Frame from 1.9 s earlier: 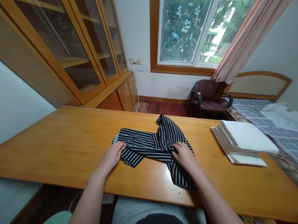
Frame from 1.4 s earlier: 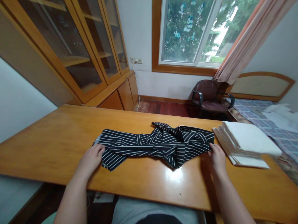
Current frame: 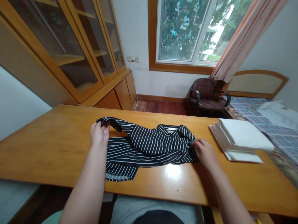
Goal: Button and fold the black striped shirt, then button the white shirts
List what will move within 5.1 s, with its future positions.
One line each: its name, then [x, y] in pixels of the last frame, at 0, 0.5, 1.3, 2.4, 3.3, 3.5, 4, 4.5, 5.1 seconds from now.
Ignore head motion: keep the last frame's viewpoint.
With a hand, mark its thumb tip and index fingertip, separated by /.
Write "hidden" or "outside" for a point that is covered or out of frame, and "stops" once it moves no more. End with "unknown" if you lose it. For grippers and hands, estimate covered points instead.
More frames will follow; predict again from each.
black striped shirt: [148, 147] [148, 149] [143, 142] [140, 141] [157, 160] [159, 160] [147, 165] [146, 165] [147, 157]
left hand: [103, 122]/[100, 121] [148, 143]/[149, 140] [124, 129]/[126, 127] [142, 147]/[142, 149] [139, 145]/[141, 142] [140, 152]/[141, 150] [125, 159]/[129, 151] [147, 140]/[151, 140] [153, 132]/[154, 131]
right hand: [194, 146]/[191, 146] [180, 148]/[180, 137] [198, 136]/[197, 131] [151, 152]/[150, 143] [198, 166]/[199, 172] [199, 156]/[193, 156] [158, 135]/[156, 132] [155, 136]/[155, 136] [158, 130]/[157, 131]

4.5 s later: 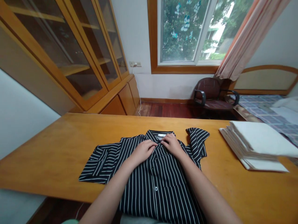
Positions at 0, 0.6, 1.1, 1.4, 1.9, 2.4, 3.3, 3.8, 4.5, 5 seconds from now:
black striped shirt: [154, 174] [154, 165] stops
left hand: [153, 147]/[157, 147] [159, 138]/[160, 137] [160, 140]/[159, 141] [159, 140]/[158, 141] [158, 138]/[157, 139] [159, 139]/[157, 139] [159, 138]/[158, 139] [159, 137]/[158, 137] [160, 137]/[159, 139] [158, 135]/[159, 135]
right hand: [161, 142]/[161, 142] [164, 136]/[163, 137] [162, 138]/[161, 139] [162, 138]/[161, 138] [160, 141]/[159, 139] [160, 141]/[158, 140] [161, 139]/[159, 138] stops

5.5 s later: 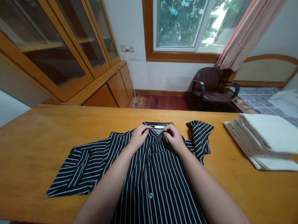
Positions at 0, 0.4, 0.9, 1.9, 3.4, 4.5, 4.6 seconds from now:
left hand: [148, 129]/[152, 129] [146, 128]/[149, 128] [147, 129]/[150, 129] [141, 125]/[144, 124] [149, 147]/[147, 146] stops
right hand: [165, 133]/[165, 133] [168, 134]/[167, 135] [160, 136]/[160, 139] [157, 147]/[153, 144] [156, 142]/[152, 140] [151, 147]/[151, 149] [151, 147]/[152, 148]

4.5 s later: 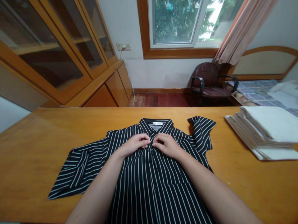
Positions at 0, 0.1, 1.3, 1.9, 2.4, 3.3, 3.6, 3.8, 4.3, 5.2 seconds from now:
right hand: [153, 144]/[154, 146] [153, 144]/[154, 145] [152, 145]/[153, 145] [154, 146]/[152, 144] [153, 148]/[153, 145] [155, 145]/[155, 145] [156, 145]/[156, 144] [157, 142]/[156, 143] [159, 139]/[158, 139] [159, 138]/[157, 137]

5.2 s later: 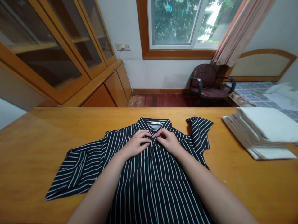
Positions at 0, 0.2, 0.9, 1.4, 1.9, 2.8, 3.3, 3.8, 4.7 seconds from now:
black striped shirt: [150, 165] [150, 165] [153, 166] [158, 163] [158, 164] [158, 166] [159, 167] stops
left hand: [149, 144]/[152, 144] [149, 143]/[152, 142] [153, 138]/[154, 138] [156, 131]/[157, 131] [152, 134]/[155, 135] [159, 146]/[158, 146] [159, 145]/[156, 146] stops
right hand: [158, 138]/[156, 137] [158, 138]/[156, 137] [163, 137]/[159, 137] [167, 132]/[163, 131] [167, 132]/[164, 133] [170, 131]/[166, 132] [168, 136]/[165, 135] [160, 148]/[160, 149] [160, 147]/[160, 149]

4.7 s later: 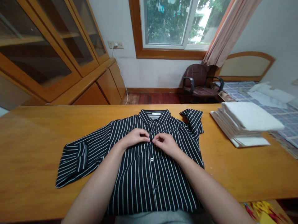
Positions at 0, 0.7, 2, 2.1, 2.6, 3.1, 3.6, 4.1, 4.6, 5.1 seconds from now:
right hand: [153, 141]/[153, 143] [153, 141]/[153, 143] [153, 141]/[153, 142] [153, 141]/[153, 142] [153, 141]/[153, 142] [152, 141]/[152, 143] [152, 141]/[150, 132] [152, 141]/[151, 139] [154, 139]/[154, 140] [158, 137]/[158, 137]

